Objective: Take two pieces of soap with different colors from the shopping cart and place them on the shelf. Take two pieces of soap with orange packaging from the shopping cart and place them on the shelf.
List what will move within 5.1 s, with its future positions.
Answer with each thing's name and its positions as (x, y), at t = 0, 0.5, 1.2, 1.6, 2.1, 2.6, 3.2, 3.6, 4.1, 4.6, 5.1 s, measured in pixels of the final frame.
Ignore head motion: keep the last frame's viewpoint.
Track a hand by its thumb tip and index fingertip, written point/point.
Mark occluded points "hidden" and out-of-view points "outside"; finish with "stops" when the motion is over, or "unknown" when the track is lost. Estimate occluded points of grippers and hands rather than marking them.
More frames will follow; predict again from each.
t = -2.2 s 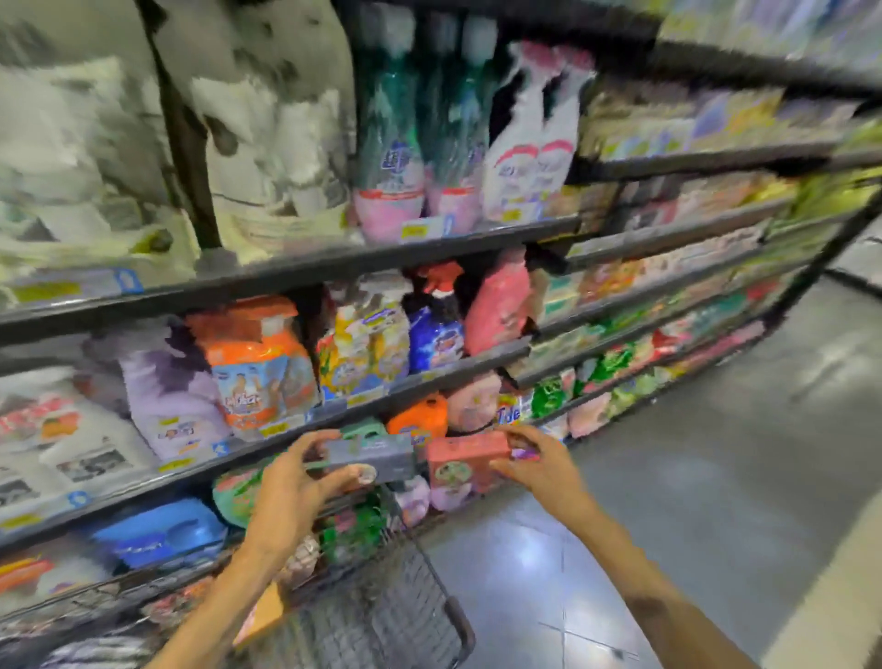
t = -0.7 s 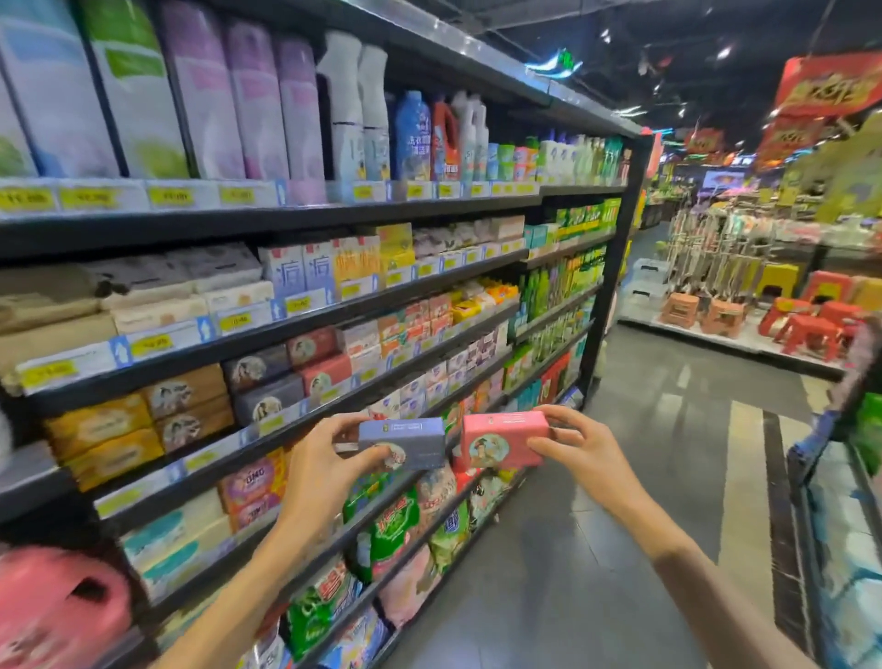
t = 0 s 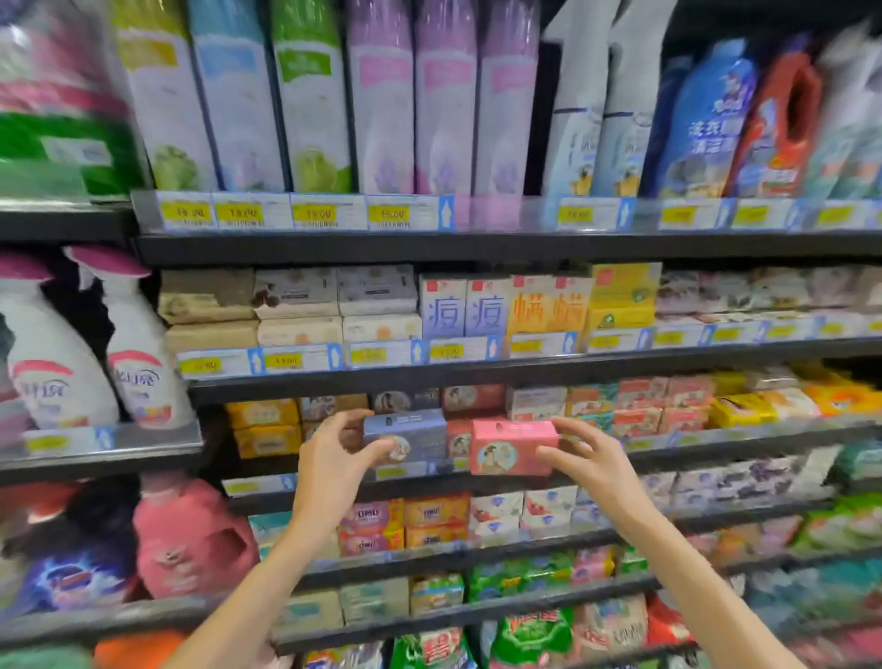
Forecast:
blue-gray soap box: (405, 436) (410, 419) stops
pink soap box: (513, 447) (493, 429) (483, 413) stops
left hand: (399, 440)/(373, 414) (397, 417)/(377, 405) (393, 421)/(373, 409) (391, 418)/(373, 409) (390, 416)/(374, 404) (387, 422)/(372, 407) (245, 633)/(222, 589) outside unknown
right hand: (543, 457)/(546, 429) (518, 430)/(522, 402) (501, 412)/(512, 394) (501, 409)/(508, 397) (503, 407)/(513, 396) (504, 413)/(522, 393) (312, 599)/(291, 563) outside unknown

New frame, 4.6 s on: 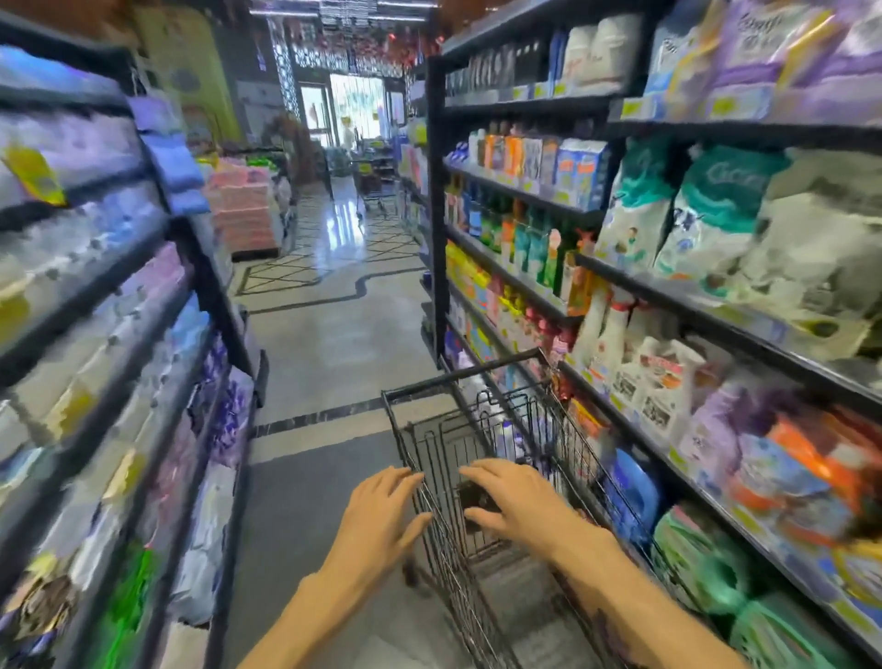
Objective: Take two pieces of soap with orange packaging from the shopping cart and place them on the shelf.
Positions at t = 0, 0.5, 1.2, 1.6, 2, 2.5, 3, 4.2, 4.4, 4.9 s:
yellow-orange wrapped soap bar: (558, 541) (558, 541) (558, 541) (560, 543) (559, 536) (539, 531) (555, 518) outside hidden hidden
orange soap box with a lady picture: (588, 578) (588, 578) (588, 578) (588, 578) (589, 574) (587, 600) (591, 595) hidden hidden hidden
left hand: (435, 509)/(423, 476) (547, 437)/(547, 428) (554, 525)/(551, 512) (561, 546)/(554, 521) (554, 536)/(557, 520) (529, 531)/(534, 516) (541, 517)/(548, 505) outside unknown
right hand: (465, 510)/(461, 465) (579, 446)/(592, 425) (565, 540)/(587, 555) (574, 548)/(586, 570) (592, 565)/(592, 568) (587, 570)/(586, 596) (593, 581)/(604, 586) unknown

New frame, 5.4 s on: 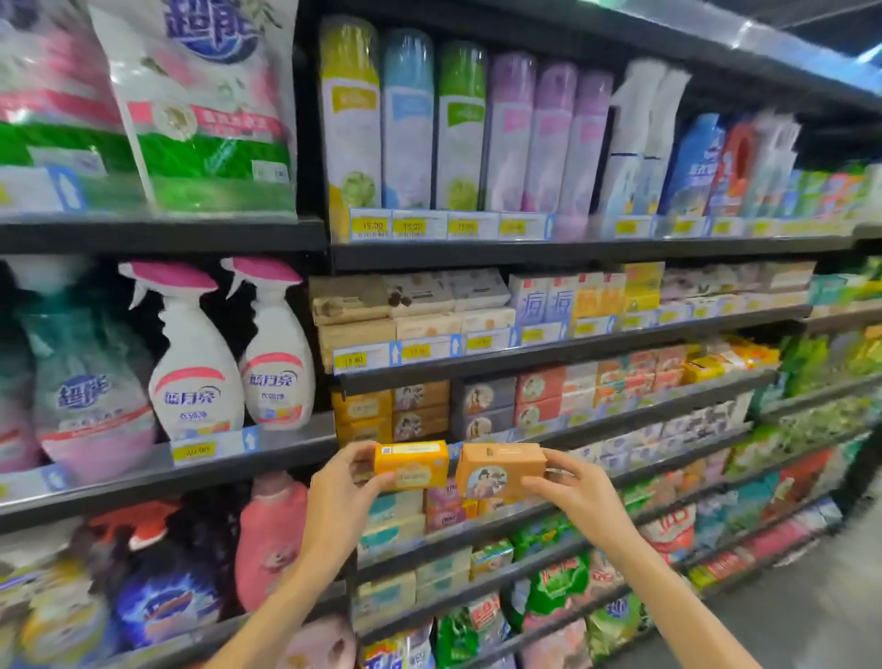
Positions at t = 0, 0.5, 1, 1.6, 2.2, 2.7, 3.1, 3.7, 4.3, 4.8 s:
yellow-orange wrapped soap bar: (411, 465) (406, 430) (402, 433) (376, 438) (367, 441) stops
orange soap box with a lady picture: (502, 470) (485, 433) (471, 439) (446, 442) (439, 423) (432, 429) (430, 428) (430, 428) (430, 428) hidden
left hand: (397, 474)/(384, 447) (390, 441)/(388, 425) (413, 449)/(411, 428) (404, 463)/(386, 429) (420, 459)/(403, 426) (421, 465)/(401, 441) (436, 475)/(432, 445) (442, 480)/(430, 445) (374, 547)/(357, 513) outside
right hand: (526, 484)/(525, 457) (509, 435)/(510, 413) (493, 442)/(491, 421) (470, 444)/(467, 423) (458, 424)/(462, 412) (460, 429)/(461, 411) (458, 453)/(453, 436) (445, 460)/(441, 442) (400, 525)/(384, 513) outside

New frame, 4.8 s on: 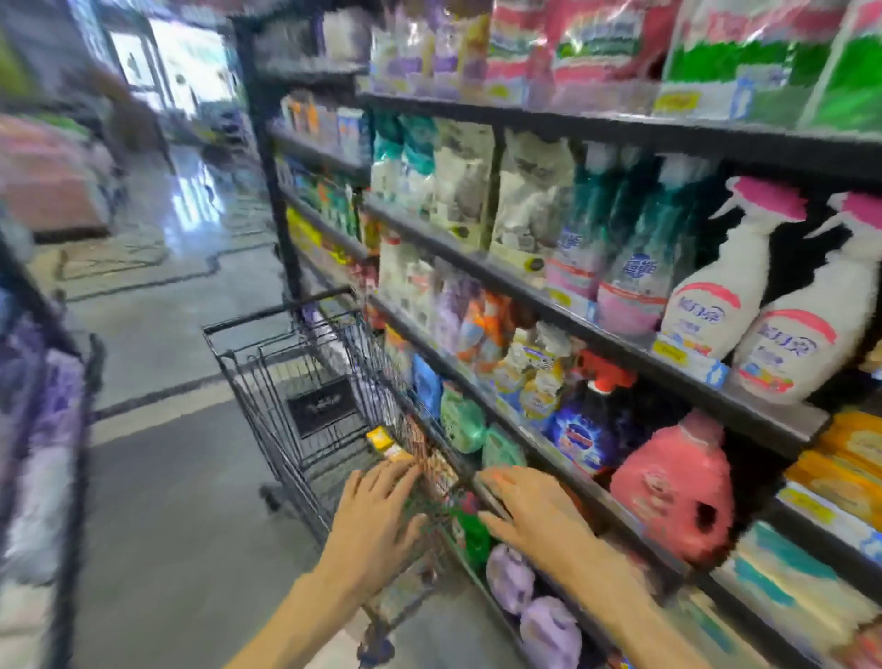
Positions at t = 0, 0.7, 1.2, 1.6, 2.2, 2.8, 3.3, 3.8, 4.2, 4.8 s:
yellow-orange wrapped soap bar: (380, 439) (380, 439) (380, 439) (380, 439) (380, 439) (375, 441) (368, 439) (369, 432) (369, 430) (395, 389)
orange soap box with a lady picture: (398, 455) (398, 455) (398, 455) (398, 455) (398, 455) (398, 456) (401, 472) (394, 476) (392, 469) (422, 445)
left hand: (424, 514)/(420, 470) (214, 428)/(219, 406) (300, 387)/(309, 372) (342, 395)/(352, 387) (378, 438)/(379, 420) (368, 439)/(372, 426) (361, 434)/(365, 427) (363, 428)/(366, 423) (361, 424)/(365, 419) (385, 377)/(398, 373)
right hand: (483, 521)/(482, 489) (242, 425)/(253, 403) (325, 380)/(336, 364) (363, 393)/(376, 389) (373, 439)/(386, 437) (393, 448)/(393, 454) (399, 455)/(407, 464) (391, 459)/(407, 472) (385, 454)/(396, 452) (404, 434)/(414, 429)

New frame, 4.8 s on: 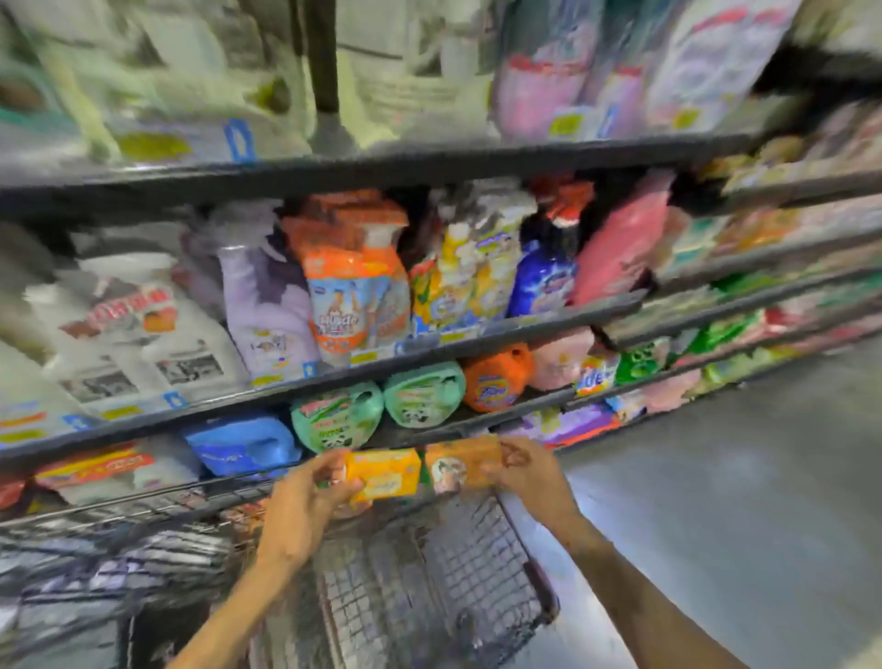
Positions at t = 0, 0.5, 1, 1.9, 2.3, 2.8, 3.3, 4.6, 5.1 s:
yellow-orange wrapped soap bar: (382, 473) (710, 339) outside (857, 118) (814, 112) (797, 114) (783, 114) (772, 116) (772, 116)
orange soap box with a lady picture: (463, 465) (848, 390) outside outside outside outside (859, 146) (856, 112) (850, 105)
left hand: (367, 483)/(357, 455) (673, 345)/(666, 304) outside (843, 121)/(826, 102) (800, 118)/(794, 102) (781, 150)/(789, 114) (765, 155)/(779, 124) (761, 159)/(764, 121) (766, 169)/(768, 120)
right hand: (486, 479)/(484, 460) (876, 424)/outside outside outside outside outside/(857, 136) (857, 155)/(838, 140) (842, 122)/(834, 112) (825, 127)/(833, 103)

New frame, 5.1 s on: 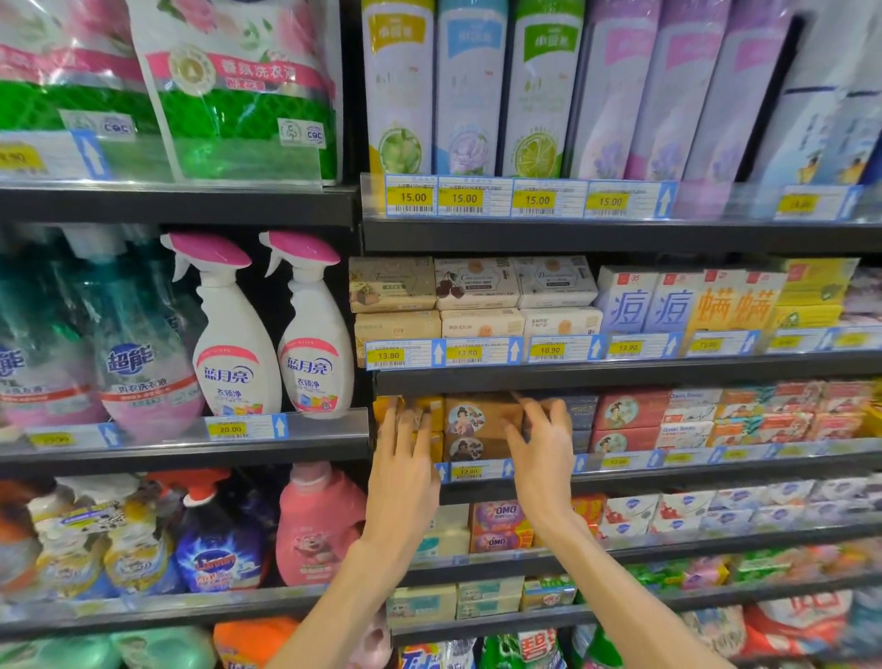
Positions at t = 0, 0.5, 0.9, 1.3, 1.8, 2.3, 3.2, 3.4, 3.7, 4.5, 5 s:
left hand: (426, 470)/(421, 414) (424, 480)/(422, 420) (418, 497)/(421, 436) (425, 498)/(422, 448) (422, 507)/(422, 454) (460, 494)/(468, 455) (427, 498)/(413, 454) (423, 491)/(414, 453) (392, 446)/(401, 422) (387, 411)/(377, 396) (391, 412)/(377, 390)
right hand: (508, 426)/(514, 399) (504, 445)/(513, 412) (477, 473)/(478, 434) (470, 476)/(472, 440) (472, 480)/(476, 453) (491, 470)/(492, 454) (435, 474)/(428, 455) (436, 474)/(428, 453) (449, 427)/(446, 409) (434, 405)/(448, 395) (436, 408)/(451, 398)

